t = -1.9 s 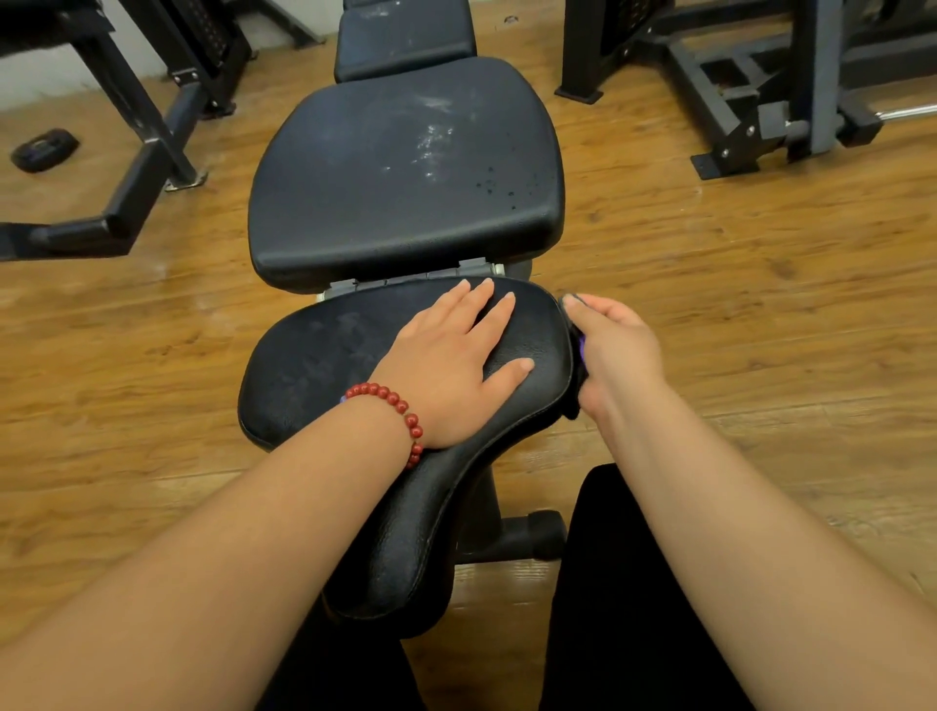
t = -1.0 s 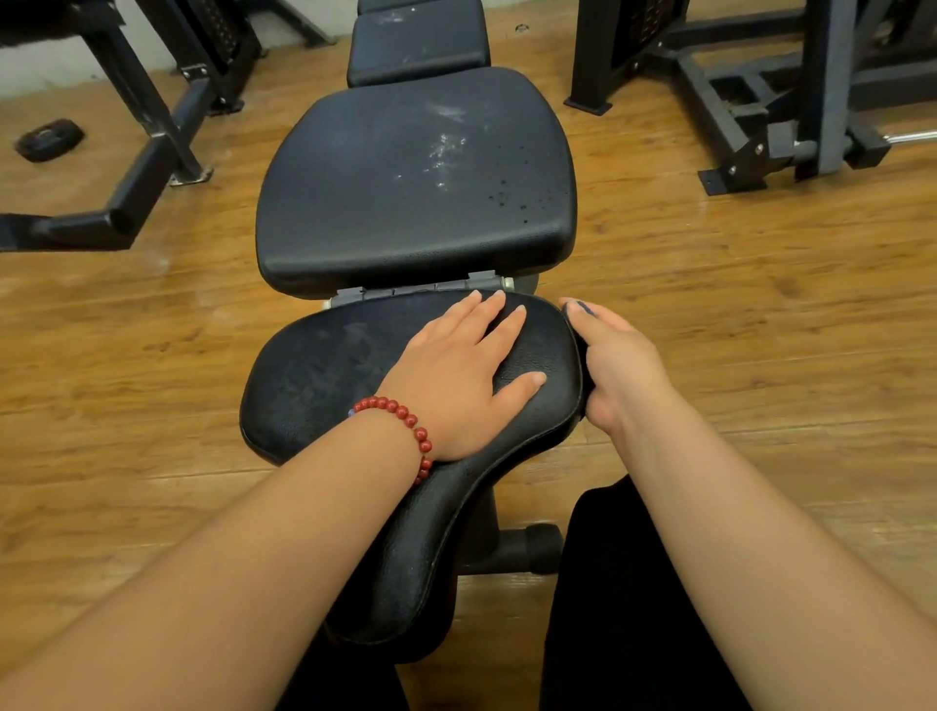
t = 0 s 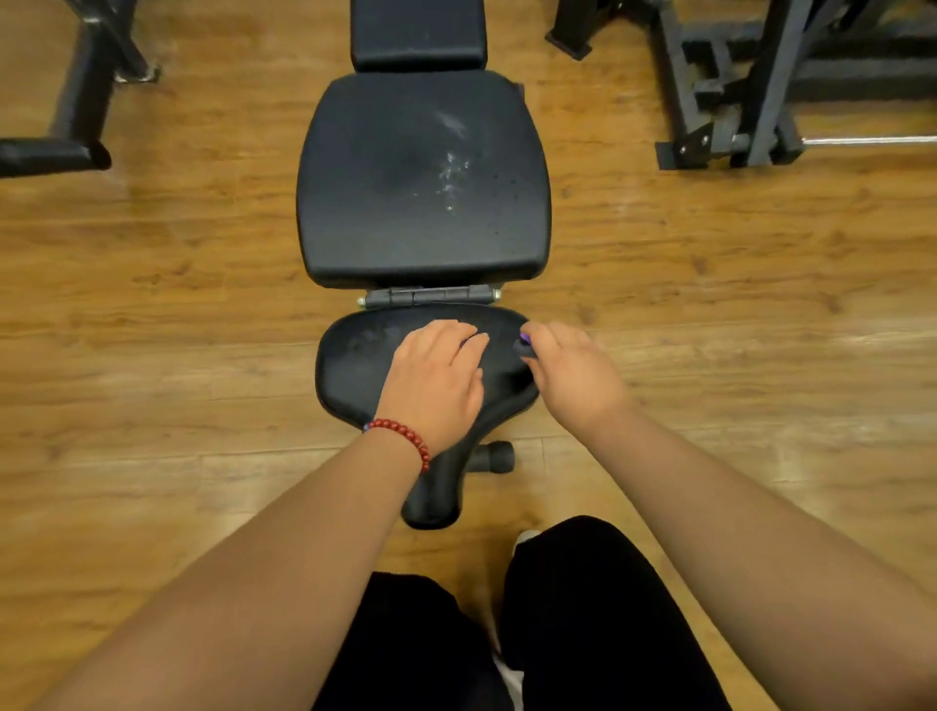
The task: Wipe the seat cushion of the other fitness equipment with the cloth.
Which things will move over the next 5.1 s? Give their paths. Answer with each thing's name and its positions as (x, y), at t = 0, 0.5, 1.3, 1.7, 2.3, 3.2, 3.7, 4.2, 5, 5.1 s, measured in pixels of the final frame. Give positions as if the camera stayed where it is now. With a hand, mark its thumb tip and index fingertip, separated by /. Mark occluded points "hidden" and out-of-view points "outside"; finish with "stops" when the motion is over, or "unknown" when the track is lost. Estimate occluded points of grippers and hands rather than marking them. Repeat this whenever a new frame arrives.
dark gray and purple cloth: (526, 349) (447, 347) (383, 221) (492, 190) (456, 198) (476, 207) (486, 211) (499, 230) (518, 222) (534, 187)
left hand: (475, 376)/(475, 342) (323, 369)/(350, 316) (226, 163)/(276, 167) (396, 140)/(403, 149) (406, 211)/(414, 195) (428, 213)/(423, 186) (429, 222)/(425, 191) (433, 218)/(426, 193) (460, 212)/(452, 184) (461, 212)/(451, 187)
right hand: (527, 353)/(524, 332) (419, 331)/(419, 292) (390, 149)/(375, 140) (474, 129)/(471, 132) (457, 207)/(452, 191) (491, 227)/(467, 208) (485, 224)/(499, 200) (478, 243)/(501, 215) (499, 239)/(525, 203) (513, 190)/(541, 157)

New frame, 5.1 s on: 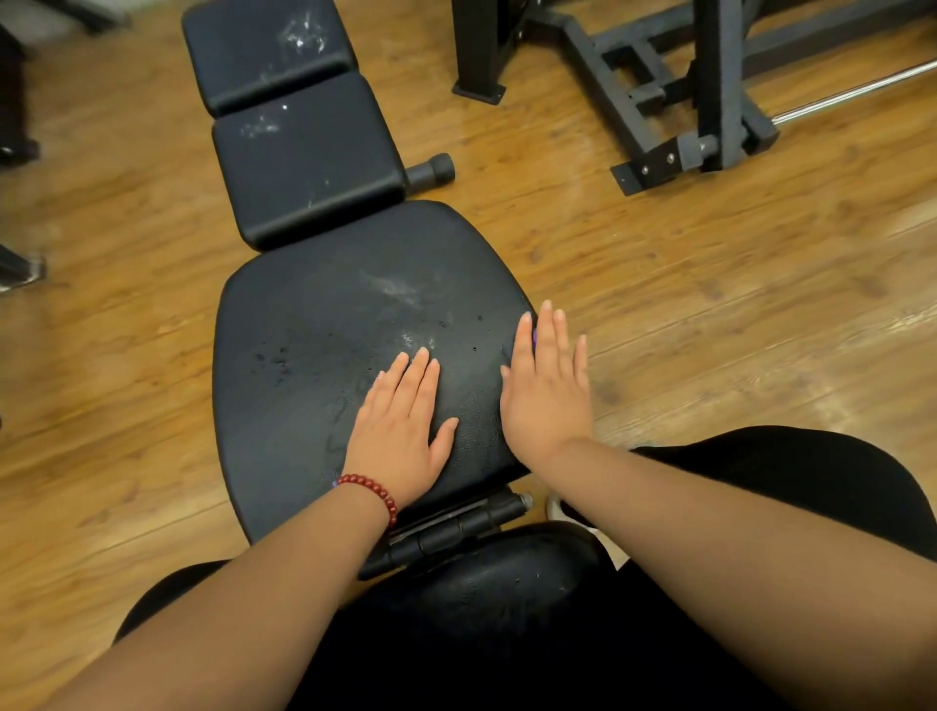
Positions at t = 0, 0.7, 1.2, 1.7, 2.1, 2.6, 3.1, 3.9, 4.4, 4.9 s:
dark gray and purple cloth: (534, 352) (514, 381) (518, 361) (506, 340) (510, 349) (508, 307) (487, 303) (463, 274) (475, 294) (479, 287)
left hand: (449, 416)/(422, 372) (436, 378)/(410, 335) (435, 379)/(410, 338) (433, 379)/(410, 339) (433, 377)/(409, 339) (428, 355)/(401, 314) (421, 332)/(393, 290) (420, 329)/(393, 284) (420, 327)/(392, 279) (409, 305)/(378, 257)
right hand: (507, 364)/(530, 309) (502, 402)/(512, 359) (502, 382)/(512, 334) (490, 355)/(499, 322) (503, 377)/(500, 330) (477, 355)/(481, 314) (474, 348)/(465, 324) (456, 299)/(449, 259) (460, 324)/(466, 293) (460, 312)/(471, 286)

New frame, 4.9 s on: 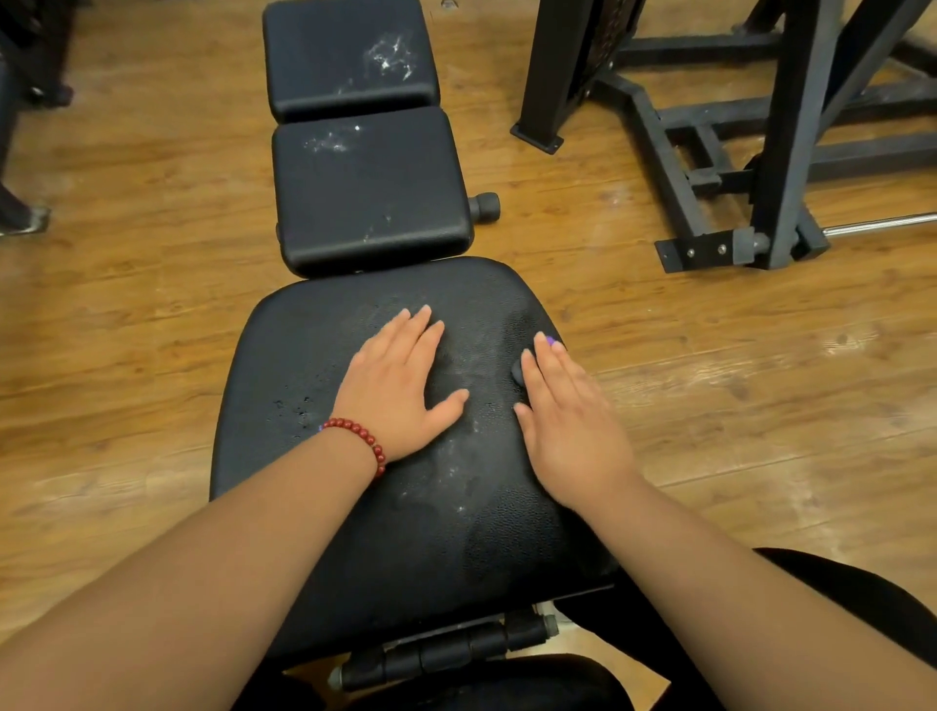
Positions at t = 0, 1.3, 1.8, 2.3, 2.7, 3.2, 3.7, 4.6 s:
dark gray and purple cloth: (542, 374) (527, 332) (523, 324) (526, 326) (509, 294) (486, 289) (484, 295) (475, 305)
left hand: (468, 388)/(436, 318) (458, 371)/(433, 305) (458, 369)/(433, 303) (459, 367)/(434, 303) (454, 364)/(424, 304) (451, 359)/(421, 303) (446, 351)/(422, 294) (436, 370)/(415, 305)
right hand: (519, 401)/(529, 367) (501, 361)/(518, 322) (499, 358)/(510, 321) (505, 363)/(515, 324) (486, 329)/(492, 283) (476, 325)/(473, 286) (474, 331)/(465, 290) (437, 324)/(440, 273)

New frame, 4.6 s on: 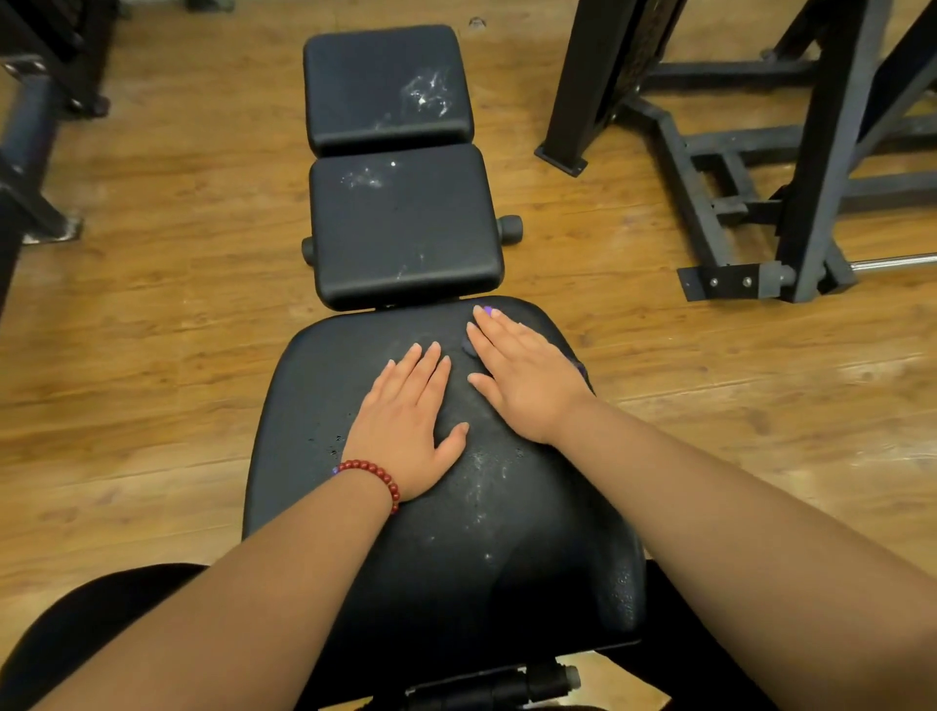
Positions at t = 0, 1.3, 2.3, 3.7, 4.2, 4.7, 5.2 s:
dark gray and purple cloth: (507, 350) (524, 391) (536, 424) (543, 495) (542, 541) (532, 548) (535, 529)
left hand: (469, 419)/(447, 349) (465, 475)/(439, 402) (462, 524)/(437, 438) (451, 570)/(426, 495) (455, 571)/(429, 499) (460, 587)/(438, 501) (432, 616)/(424, 526)
right hand: (469, 370)/(472, 316) (479, 389)/(486, 338) (488, 422)/(495, 371) (502, 537)/(503, 462) (518, 613)/(498, 536) (526, 616)/(500, 539) (521, 595)/(505, 517)

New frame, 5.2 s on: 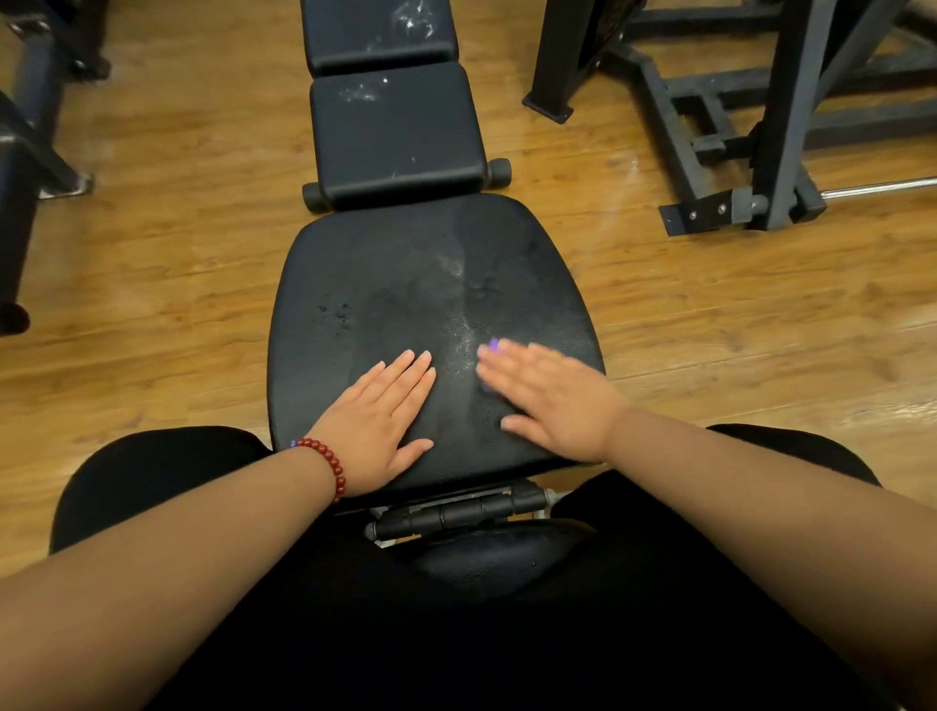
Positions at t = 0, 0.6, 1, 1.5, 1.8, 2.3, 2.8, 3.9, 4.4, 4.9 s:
dark gray and purple cloth: (512, 367) (528, 399) (536, 424) (527, 432) (473, 439) (461, 428) (473, 389) (479, 346) (464, 323) (469, 311)
left hand: (427, 436)/(419, 371) (428, 436)/(423, 367) (411, 431)/(405, 368) (410, 433)/(409, 366) (400, 421)/(402, 363) (386, 407)/(390, 362) (388, 394)/(385, 348) (391, 375)/(379, 339) (405, 337)/(396, 284) (402, 333)/(388, 282)
right hand: (501, 414)/(488, 363) (524, 441)/(491, 396) (535, 463)/(496, 430) (523, 473)/(482, 437) (466, 481)/(429, 445) (449, 473)/(423, 430) (414, 412)/(435, 357) (428, 372)/(452, 313) (420, 345)/(442, 292) (427, 327)/(452, 281)

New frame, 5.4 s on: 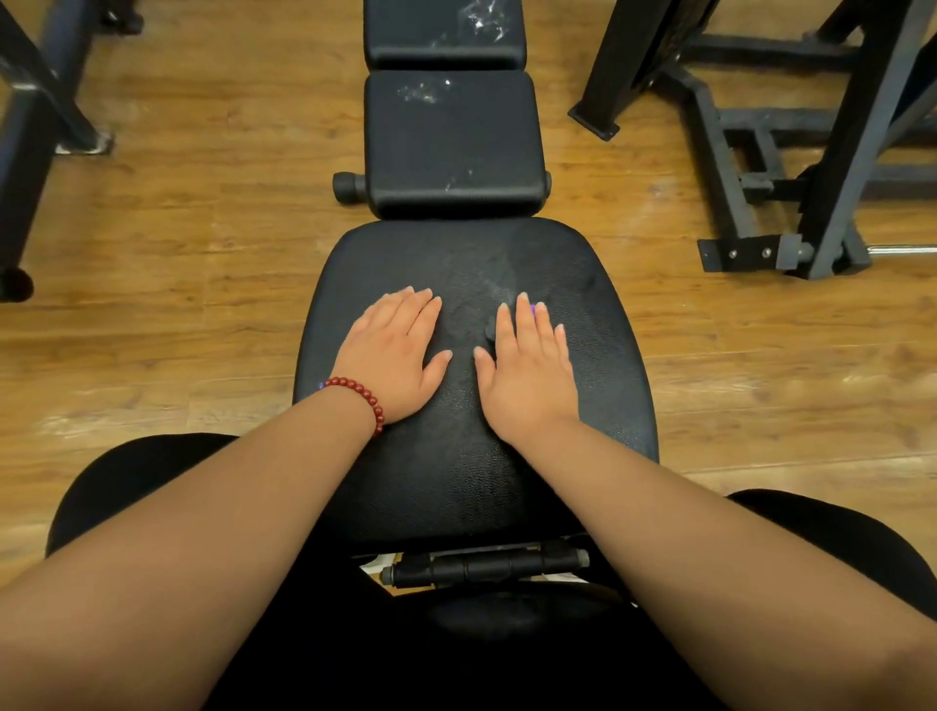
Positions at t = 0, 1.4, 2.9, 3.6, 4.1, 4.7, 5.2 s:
dark gray and purple cloth: (521, 337) (500, 291) (518, 264) (514, 242) (493, 252) (503, 242) (499, 243)
left hand: (448, 348)/(431, 293) (451, 341)/(432, 284) (447, 313)/(414, 260) stops
right hand: (479, 347)/(505, 302) (460, 313)/(480, 264) (481, 285)/(492, 247) (490, 268)/(491, 228) (478, 276)/(484, 244) (476, 257)/(477, 218) (455, 264)/(453, 221)

